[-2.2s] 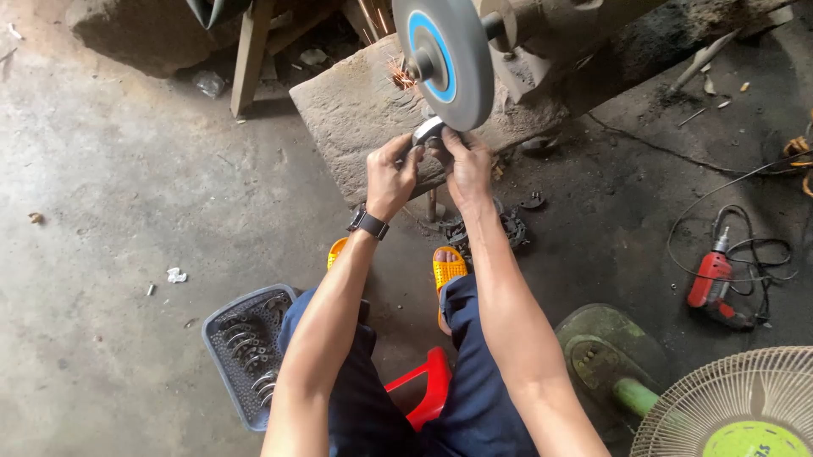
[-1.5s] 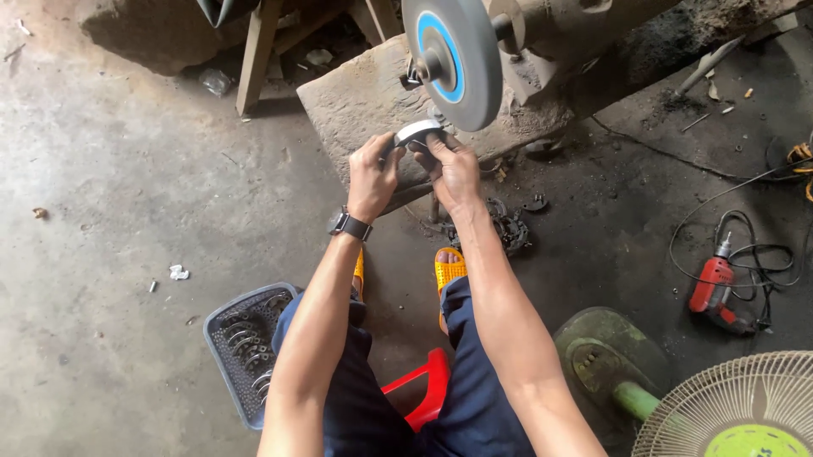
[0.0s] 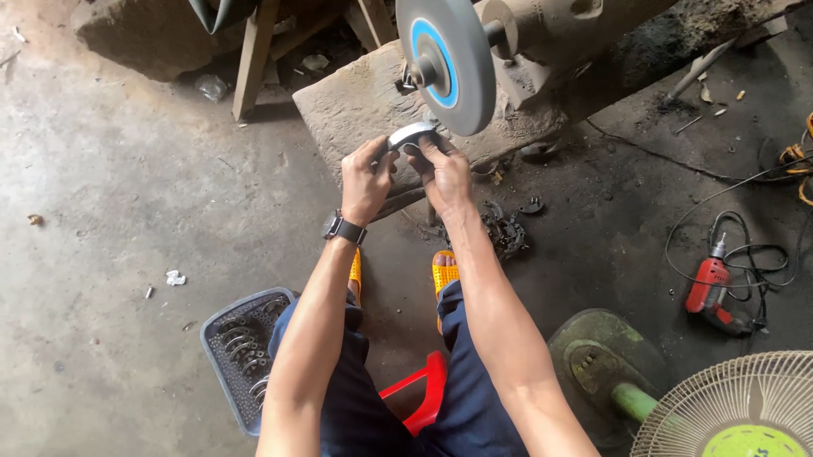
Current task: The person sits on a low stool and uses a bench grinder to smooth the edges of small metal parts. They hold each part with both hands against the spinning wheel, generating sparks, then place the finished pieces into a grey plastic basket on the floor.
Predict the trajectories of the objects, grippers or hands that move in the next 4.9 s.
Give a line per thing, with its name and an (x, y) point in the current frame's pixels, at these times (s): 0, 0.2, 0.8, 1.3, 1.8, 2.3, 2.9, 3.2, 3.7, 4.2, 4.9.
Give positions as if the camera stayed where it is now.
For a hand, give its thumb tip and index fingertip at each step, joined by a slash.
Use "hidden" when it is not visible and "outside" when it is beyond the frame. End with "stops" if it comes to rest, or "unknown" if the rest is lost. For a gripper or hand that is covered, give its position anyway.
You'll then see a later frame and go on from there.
curved metal brake shoe: (410, 133) (423, 136) (445, 141) (468, 138) (443, 144) (435, 145) (450, 134) (443, 138) (434, 160) (426, 307) (272, 361)
left hand: (392, 152)/(394, 142) (407, 156)/(408, 145) (432, 153)/(432, 149) (455, 142)/(457, 144) (443, 164)/(446, 158) (424, 167)/(419, 149) (443, 142)/(440, 129) (432, 152)/(428, 139) (418, 186)/(418, 171) (430, 366)/(430, 344) (280, 425)/(265, 425)
right hand: (423, 134)/(423, 132) (435, 136)/(436, 134) (461, 141)/(459, 143) (483, 141)/(479, 145) (458, 137)/(459, 138) (450, 148)/(450, 141) (472, 137)/(472, 133) (463, 140)/(463, 136) (451, 165)/(450, 162) (432, 305)/(427, 303) (408, 344)/(401, 347)

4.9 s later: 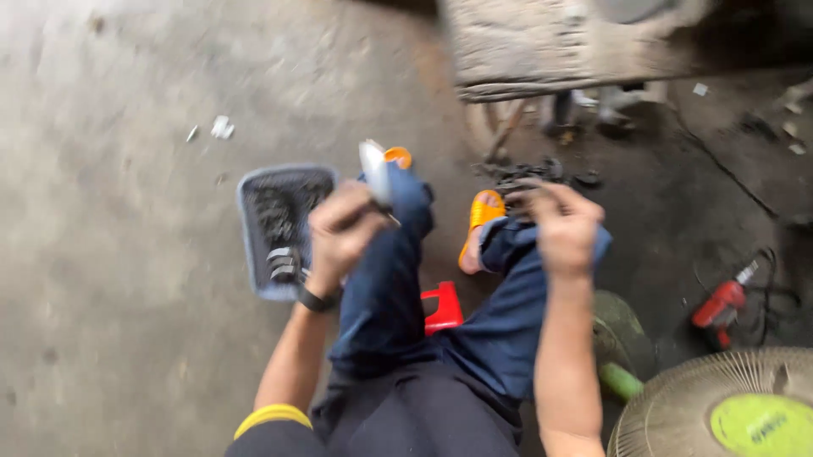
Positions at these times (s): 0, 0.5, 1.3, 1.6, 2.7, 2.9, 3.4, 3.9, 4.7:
curved metal brake shoe: (375, 173) (291, 203) (312, 198) (312, 198) hidden hidden hidden hidden hidden
curved metal brake shoe: hidden hidden hidden hidden (549, 224) (571, 243) (633, 123) (617, 47) (599, 20)
left hand: (394, 212)/(385, 202) (302, 206)/(295, 205) (320, 195)/(314, 195) (329, 206)/(321, 207) (333, 190)/(331, 208) (419, 92)/(422, 91) (609, 135)/(635, 84) (578, 62)/(586, 53) (588, 16)/(588, 15)
right hand: (522, 192)/(516, 191) (547, 150)/(542, 144) (529, 144)/(526, 138) (605, 149)/(602, 142) (551, 229)/(557, 228) (567, 247)/(566, 245) (670, 111)/(648, 136) (624, 53)/(625, 49) (614, 30)/(614, 30)

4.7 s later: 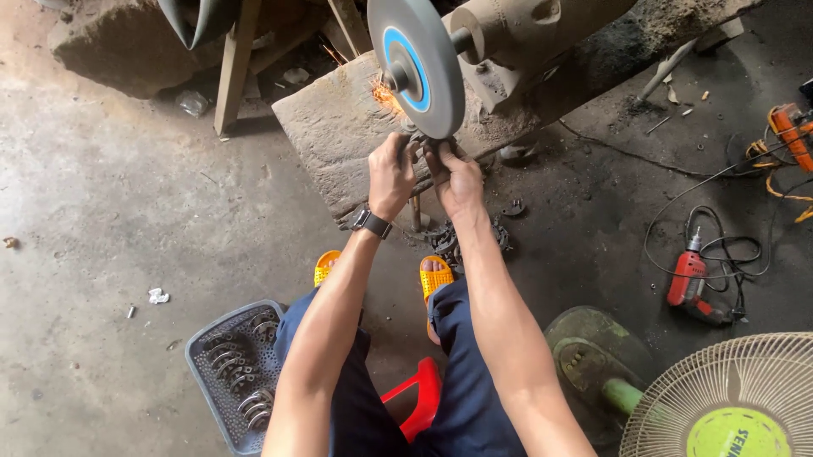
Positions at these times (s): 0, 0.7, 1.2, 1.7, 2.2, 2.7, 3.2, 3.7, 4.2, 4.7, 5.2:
curved metal brake shoe: (424, 140) (427, 144) (425, 145) (427, 144) (394, 140) (422, 146) (418, 144) (423, 144) (393, 147) (413, 143) (406, 138)
left hand: (411, 143)/(411, 143) (413, 145)/(412, 146) (413, 146)/(412, 149) (418, 144)/(418, 144) (378, 157)/(378, 157) (412, 158)/(412, 154) (409, 150)/(412, 150) (413, 147)/(415, 145) (378, 167)/(376, 167) (406, 162)/(405, 169) (398, 158)/(398, 158)
right hand: (442, 142)/(443, 138) (442, 141)/(441, 141) (442, 137)/(441, 135) (446, 137)/(448, 134) (402, 140)/(403, 138) (436, 141)/(435, 140) (436, 138)/(434, 139) (441, 136)/(439, 137) (398, 146)/(399, 144) (426, 134)/(424, 138) (416, 134)/(414, 138)

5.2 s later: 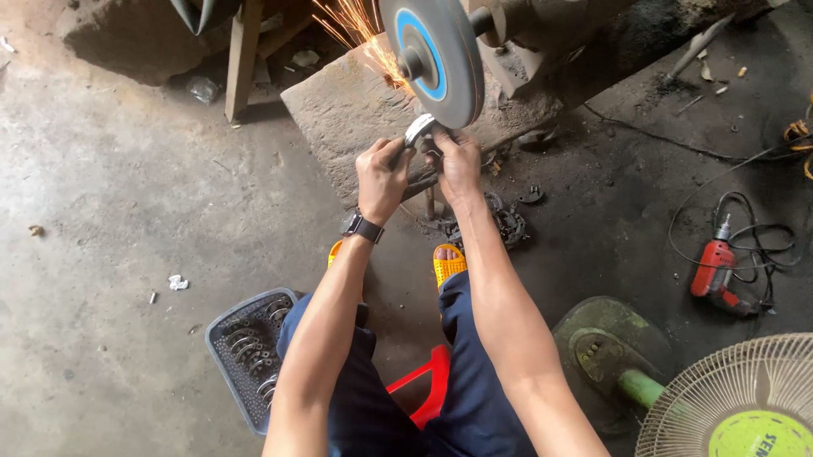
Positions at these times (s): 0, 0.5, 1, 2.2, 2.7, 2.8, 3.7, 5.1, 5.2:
curved metal brake shoe: (420, 127) (414, 126) (419, 131) (402, 134) (413, 129) (417, 128) (402, 136) (435, 135) (424, 132)
left hand: (412, 148)/(412, 148) (402, 147)/(403, 142) (410, 150)/(410, 150) (384, 154)/(384, 160) (402, 152)/(399, 159) (403, 150)/(404, 156) (384, 157)/(380, 156) (427, 145)/(430, 148) (412, 150)/(417, 150)
right hand: (431, 123)/(429, 127) (426, 123)/(422, 127) (433, 126)/(430, 124) (412, 135)/(409, 131) (428, 128)/(422, 127) (430, 128)/(425, 128) (411, 138)/(408, 136) (454, 125)/(451, 125) (441, 129)/(440, 128)

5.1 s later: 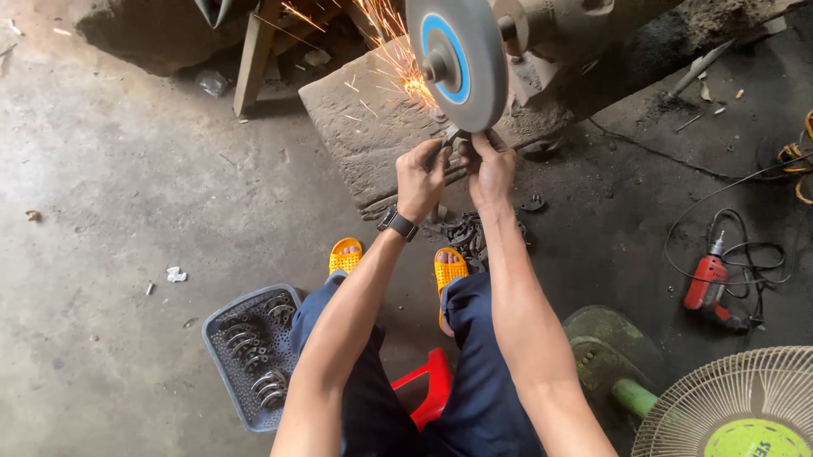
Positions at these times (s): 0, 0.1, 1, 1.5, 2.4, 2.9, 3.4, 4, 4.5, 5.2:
curved metal brake shoe: (455, 136) (445, 133) (457, 132) (462, 136) (450, 133) (443, 132) (444, 134) (445, 130) (460, 134) (433, 134)
left hand: (448, 146)/(450, 148) (433, 150)/(437, 150) (450, 142)/(453, 145) (457, 142)/(459, 143) (438, 151)/(439, 139) (433, 151)/(434, 140) (427, 153)/(430, 153) (437, 148)/(438, 158) (454, 132)/(453, 140) (413, 154)/(414, 152)
right hand: (473, 127)/(470, 127) (461, 131)/(460, 130) (479, 128)/(476, 127) (485, 125)/(481, 125) (462, 134)/(467, 134) (457, 135)/(462, 132) (455, 136)/(456, 136) (460, 126)/(458, 127) (481, 119)/(478, 121) (440, 134)/(440, 133)

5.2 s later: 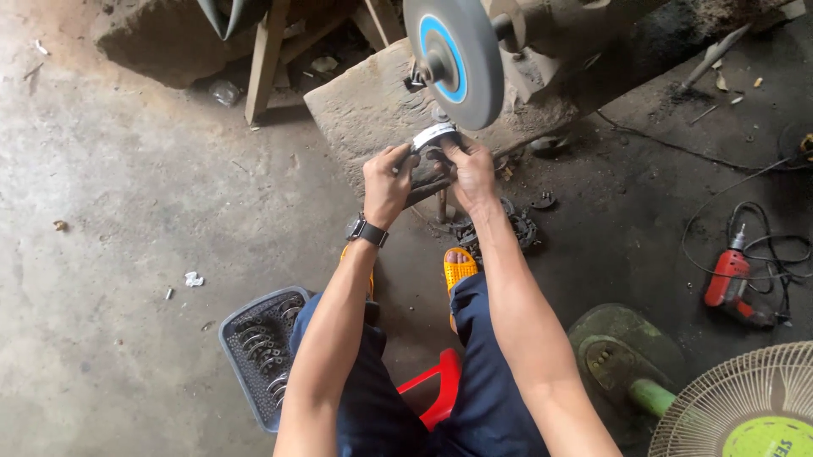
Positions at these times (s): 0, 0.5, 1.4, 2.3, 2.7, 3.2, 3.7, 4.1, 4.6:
right hand: (441, 135)/(442, 134) (453, 127)/(452, 125) (427, 136)/(425, 135) (449, 126)/(443, 129) (449, 126)/(445, 129) (448, 133)/(446, 132) (457, 129)/(454, 128) (455, 132)/(452, 131) (429, 138)/(427, 135)

